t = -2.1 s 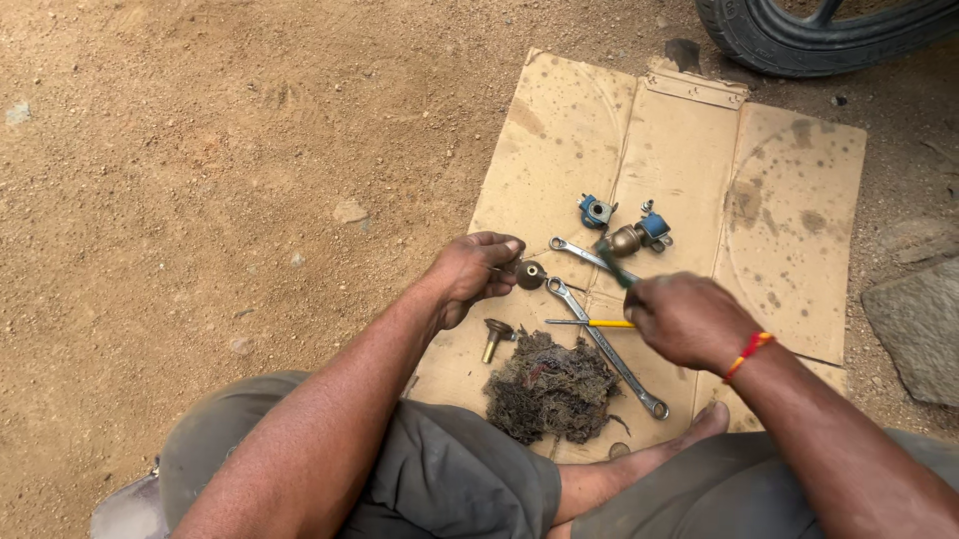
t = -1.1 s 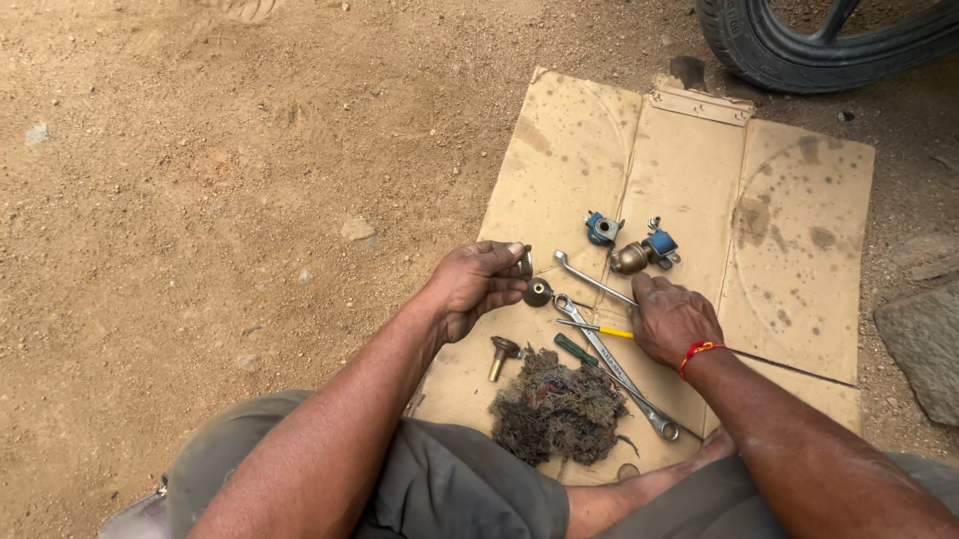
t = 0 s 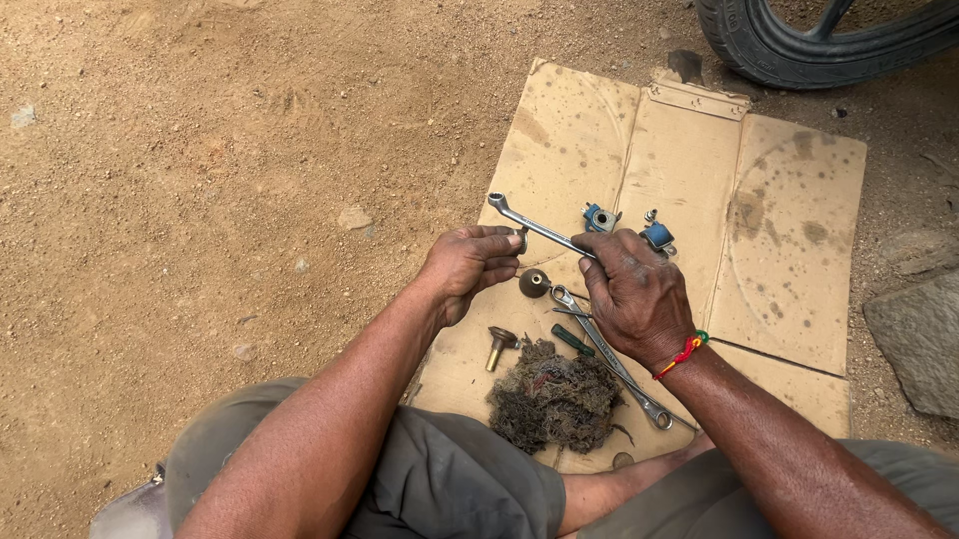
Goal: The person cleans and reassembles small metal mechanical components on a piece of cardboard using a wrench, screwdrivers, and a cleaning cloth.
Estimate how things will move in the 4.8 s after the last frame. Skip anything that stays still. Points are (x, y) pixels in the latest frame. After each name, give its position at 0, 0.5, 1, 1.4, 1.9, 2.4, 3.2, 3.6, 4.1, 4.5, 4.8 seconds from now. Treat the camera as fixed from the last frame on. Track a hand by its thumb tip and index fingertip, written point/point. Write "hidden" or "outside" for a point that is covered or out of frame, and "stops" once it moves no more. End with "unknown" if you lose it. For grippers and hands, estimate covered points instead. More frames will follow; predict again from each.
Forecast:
small silver ring wrench: (554, 238) (556, 234) (579, 234) (565, 243) (569, 250) (576, 247) (567, 255) (510, 240) (487, 228) (523, 239) (505, 233)
thick metal washer: (521, 240) (520, 240) (504, 260) (509, 292) (505, 309) stops
left hand: (515, 237)/(514, 239) (515, 237)/(513, 238) (502, 267)/(499, 253) (497, 295)/(500, 278) (483, 294)/(490, 286) (447, 249)/(442, 246) (510, 241)/(510, 253) (506, 221)/(517, 225) (485, 214)/(492, 212) (521, 236)/(529, 227) (509, 215)/(516, 204)
right hand: (588, 261)/(584, 241) (589, 258)/(585, 238) (610, 257)/(594, 254) (592, 268)/(578, 266) (591, 275)/(579, 277) (597, 271)/(586, 273) (579, 280)/(570, 280) (541, 301)/(553, 265) (599, 325)/(595, 283) (736, 164)/(680, 189) (595, 216)/(576, 227)

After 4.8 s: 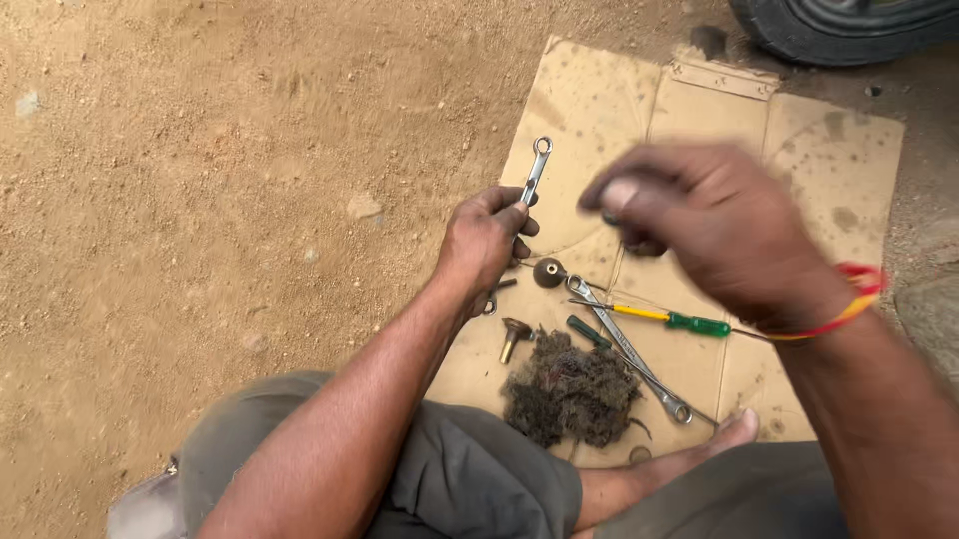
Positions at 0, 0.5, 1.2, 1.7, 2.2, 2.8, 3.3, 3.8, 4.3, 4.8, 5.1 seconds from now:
small silver ring wrench: (520, 219) (524, 230) (582, 264) (543, 245) (550, 261) (545, 263) (538, 281) (479, 260) (485, 297) (496, 296) (496, 296)
dirty dark cleaning rag: (571, 391) (564, 389) (562, 336) (565, 326) (565, 326) (559, 334) stops
left hand: (526, 200)/(532, 189) (531, 232)/(536, 204) (560, 282)/(576, 259) (551, 249)/(553, 227) (573, 262)/(569, 268) (572, 271)/(557, 261) (569, 264)/(568, 270) (481, 260)/(477, 251) (497, 279)/(498, 273) (583, 290)/(575, 274) (573, 280)/(576, 265)
right hand: (622, 202)/(600, 213) (588, 353)/(593, 344) (584, 260)/(599, 259) (597, 269)/(596, 242) (607, 266)/(595, 251) (598, 264)/(592, 258) (590, 276)/(587, 264) (610, 279)/(620, 268) (606, 281)/(615, 270) (599, 275)/(610, 266) (601, 277)/(615, 259)

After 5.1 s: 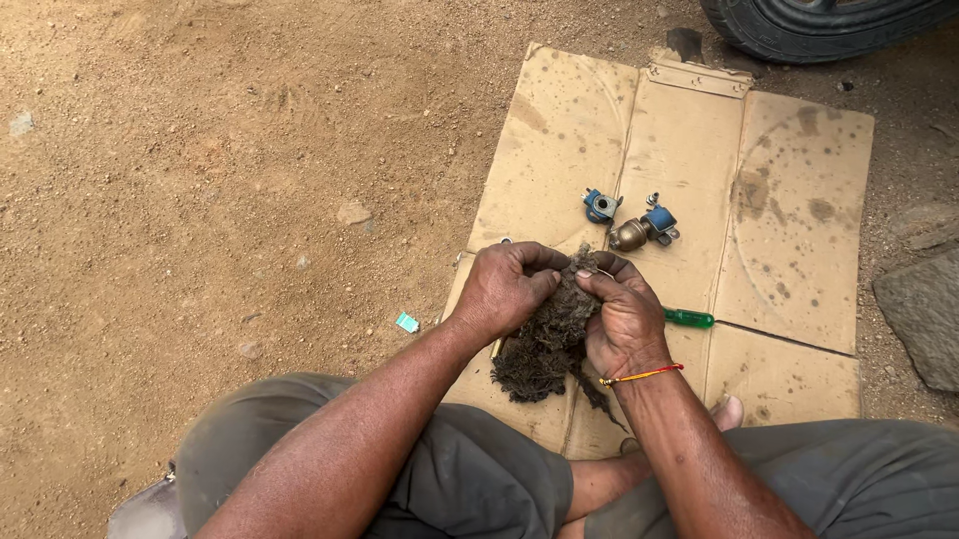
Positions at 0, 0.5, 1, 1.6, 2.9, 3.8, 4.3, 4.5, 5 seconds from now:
dirty dark cleaning rag: (547, 332) (546, 331) (545, 337) (541, 353) (527, 358) (549, 338) (537, 338) stops
tiny metal valve part: (566, 273) (566, 269) (557, 270) (546, 265) (545, 268) hidden hidden hidden hidden
left hand: (556, 278)/(559, 263) (561, 269)/(559, 273) (559, 279)/(553, 276) (533, 247)/(541, 250) (530, 247)/(542, 252) (573, 299)/(563, 279) (562, 275)/(551, 269) (551, 267)/(531, 288) (550, 264)/(529, 286)
right hand: (583, 274)/(596, 256) (573, 271)/(582, 259) (567, 271)/(563, 255) (556, 296)/(550, 278) (518, 312)/(519, 294) (601, 264)/(601, 253) (573, 288)/(565, 273) (563, 291)/(556, 273) (559, 287)/(559, 282)

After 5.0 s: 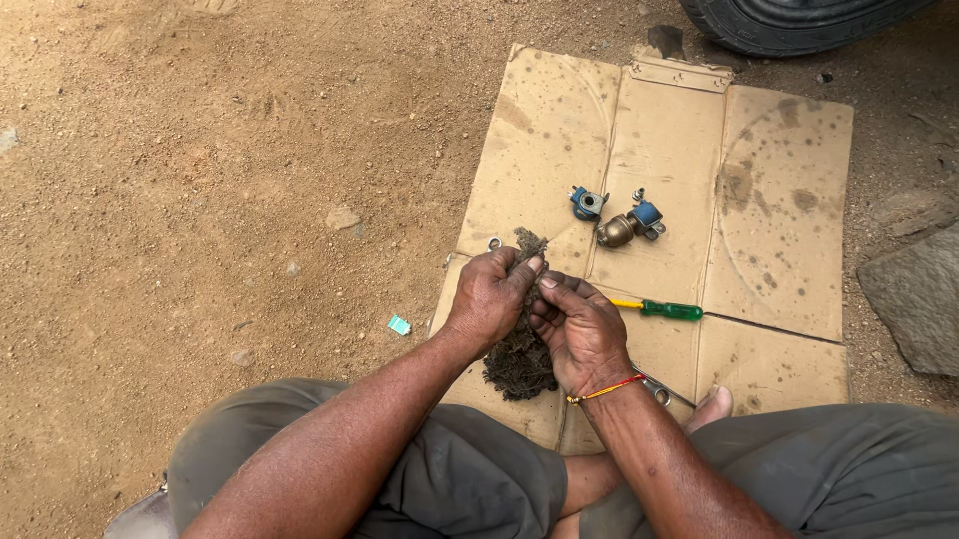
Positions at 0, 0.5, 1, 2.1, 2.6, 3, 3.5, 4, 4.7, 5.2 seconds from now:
left hand: (537, 261)/(518, 284) (553, 281)/(546, 269) (542, 267)/(514, 278) (551, 273)/(548, 272) (518, 253)/(525, 258) (550, 292)/(543, 287) (549, 271)/(552, 280) (542, 263)/(546, 265) (538, 267)/(537, 266) (542, 276)/(541, 274)
right hand: (547, 284)/(548, 278) (569, 280)/(565, 273) (557, 284)/(549, 276) (563, 281)/(569, 264) (569, 273)/(564, 256) (577, 269)/(572, 251) (561, 272)/(560, 256) (561, 268)/(560, 241) (576, 278)/(585, 252) (555, 272)/(553, 263)

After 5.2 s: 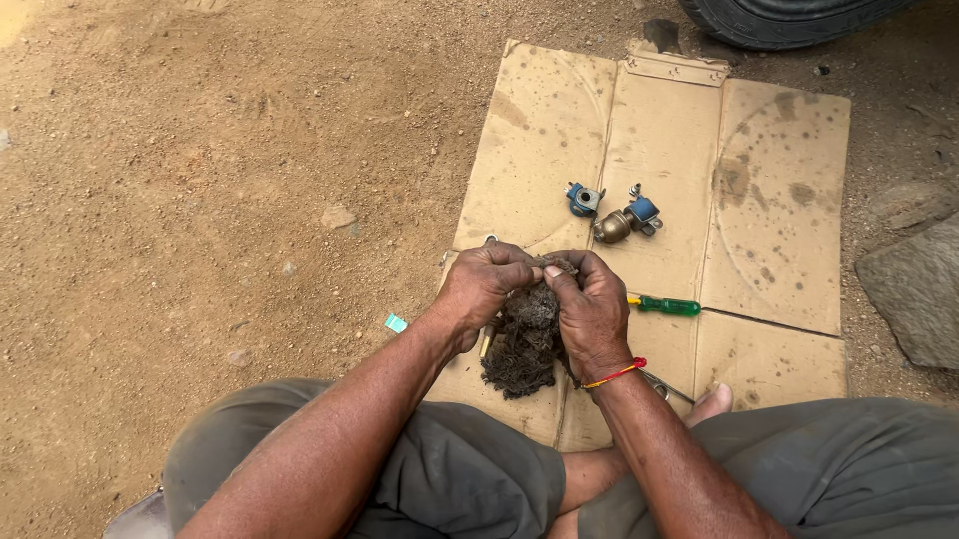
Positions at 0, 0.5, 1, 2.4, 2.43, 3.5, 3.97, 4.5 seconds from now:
dirty dark cleaning rag: (527, 329) (525, 332) (512, 349) (523, 337) (524, 337) (533, 335) stops
tiny metal valve part: (542, 269) (535, 267) (519, 263) hidden hidden (530, 270) hidden hidden
left hand: (536, 274)/(535, 272) (530, 264)/(534, 270) (518, 263)/(524, 267) (535, 275)/(540, 264) (536, 274)/(540, 262) (523, 259)/(530, 248) (546, 281)/(545, 269) (535, 286)/(532, 275)
right hand: (549, 270)/(547, 262) (541, 275)/(533, 262) (525, 298)/(526, 268) (546, 272)/(548, 268) (548, 270)/(550, 266) (579, 255)/(550, 266) (574, 262)/(547, 264) (554, 273)/(539, 273)

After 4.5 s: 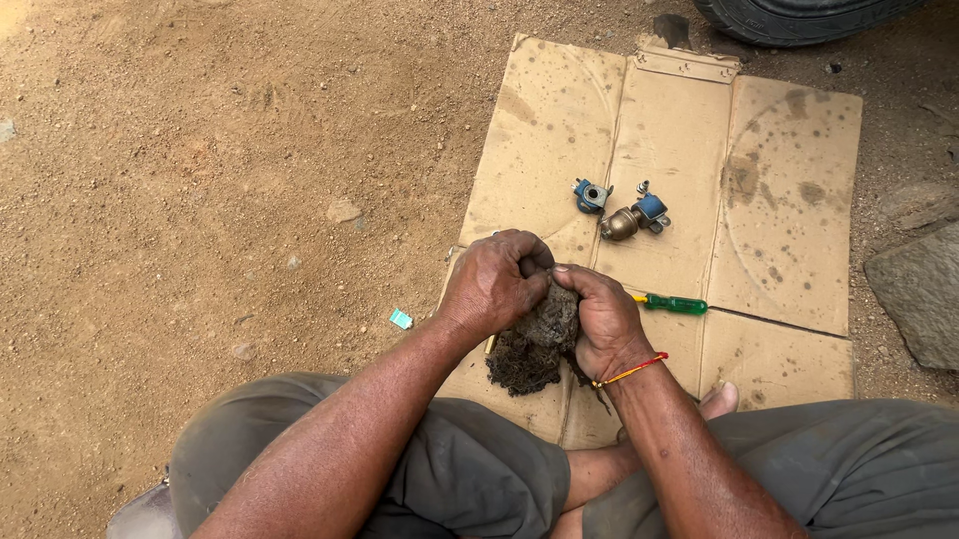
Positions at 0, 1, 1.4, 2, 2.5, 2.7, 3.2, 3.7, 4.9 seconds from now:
dirty dark cleaning rag: (539, 326) (546, 327) (543, 327) (545, 330) (549, 322) (546, 318) (537, 341) (542, 375) (542, 375)
left hand: (544, 281)/(540, 269) (556, 277)/(550, 268) (545, 259)/(550, 262) (540, 257)/(550, 264) (534, 240)/(543, 257) (532, 243)/(542, 254) (550, 271)/(546, 287) (531, 256)/(531, 274) (550, 360)/(553, 346)
right hand: (562, 268)/(547, 268) (569, 268)/(569, 259) (561, 265)/(562, 251) (555, 269)/(568, 256) (592, 252)/(587, 255) (590, 246)/(591, 244) (561, 258)/(563, 261) (546, 272)/(551, 261) (587, 260)/(567, 266)

